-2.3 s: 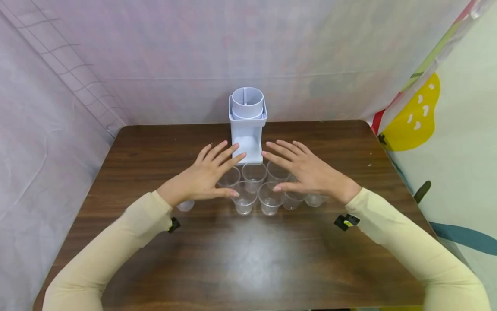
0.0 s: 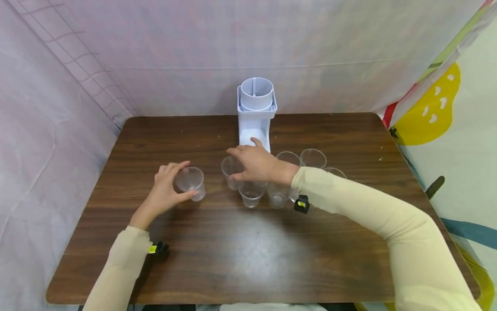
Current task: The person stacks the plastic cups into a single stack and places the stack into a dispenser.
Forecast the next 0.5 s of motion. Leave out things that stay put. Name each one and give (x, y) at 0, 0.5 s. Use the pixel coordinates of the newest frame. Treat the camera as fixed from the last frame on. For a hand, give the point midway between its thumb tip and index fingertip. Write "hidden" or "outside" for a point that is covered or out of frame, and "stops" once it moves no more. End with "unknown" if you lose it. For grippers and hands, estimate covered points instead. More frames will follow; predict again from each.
clear plastic cup: (233, 172) (228, 162)
right hand: (237, 164) (231, 153)

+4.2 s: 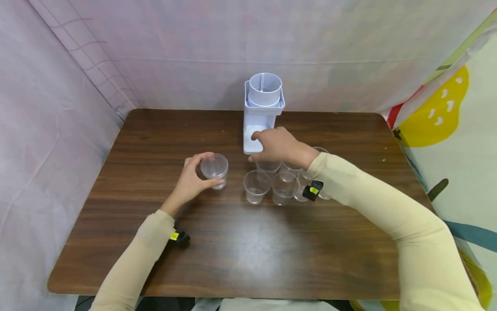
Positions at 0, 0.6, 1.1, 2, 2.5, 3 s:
clear plastic cup: (267, 168) (267, 168) (267, 166) (264, 166) (257, 159) hidden

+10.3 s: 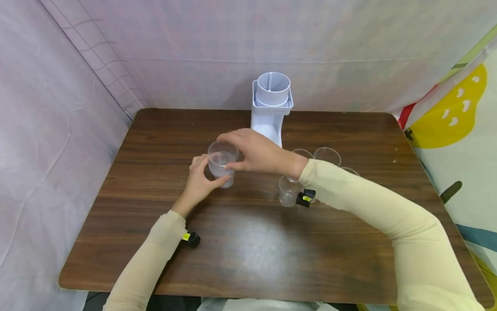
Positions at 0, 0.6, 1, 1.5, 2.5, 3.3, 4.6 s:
clear plastic cup: (290, 191) (290, 191) (290, 191) (290, 191) (290, 191) (290, 191) (274, 181)
right hand: (229, 153) (227, 160) (227, 162) (227, 163) (263, 159) (294, 186) (280, 176)

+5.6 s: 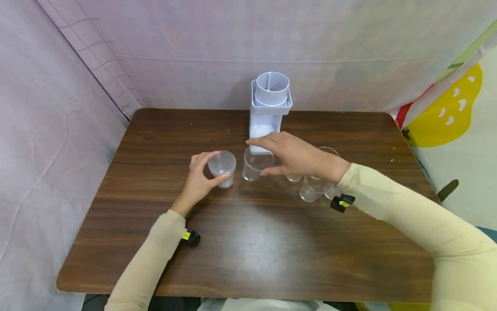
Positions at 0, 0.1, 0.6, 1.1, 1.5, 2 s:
clear plastic cup: (257, 162) (256, 161) (254, 150) (252, 146) (243, 145) hidden
right hand: (261, 159) (260, 158) (260, 146) (256, 141) (247, 139) unknown

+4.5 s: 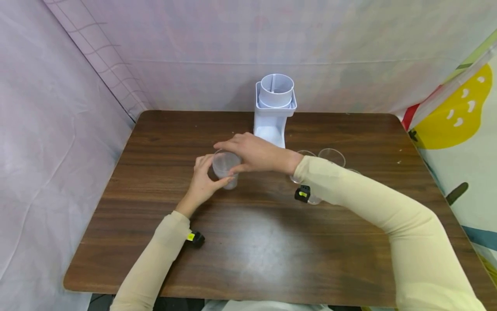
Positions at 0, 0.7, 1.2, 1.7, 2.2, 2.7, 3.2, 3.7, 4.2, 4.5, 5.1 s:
clear plastic cup: (303, 165) (303, 165) (303, 165) (303, 165) (303, 165) (303, 165) (303, 165) (303, 165) (314, 167) (315, 167) (297, 167)
right hand: (230, 161) (229, 164) (229, 164) (231, 163) (250, 153) (285, 150) (302, 158) (303, 160) (303, 157) (302, 155) (287, 155)

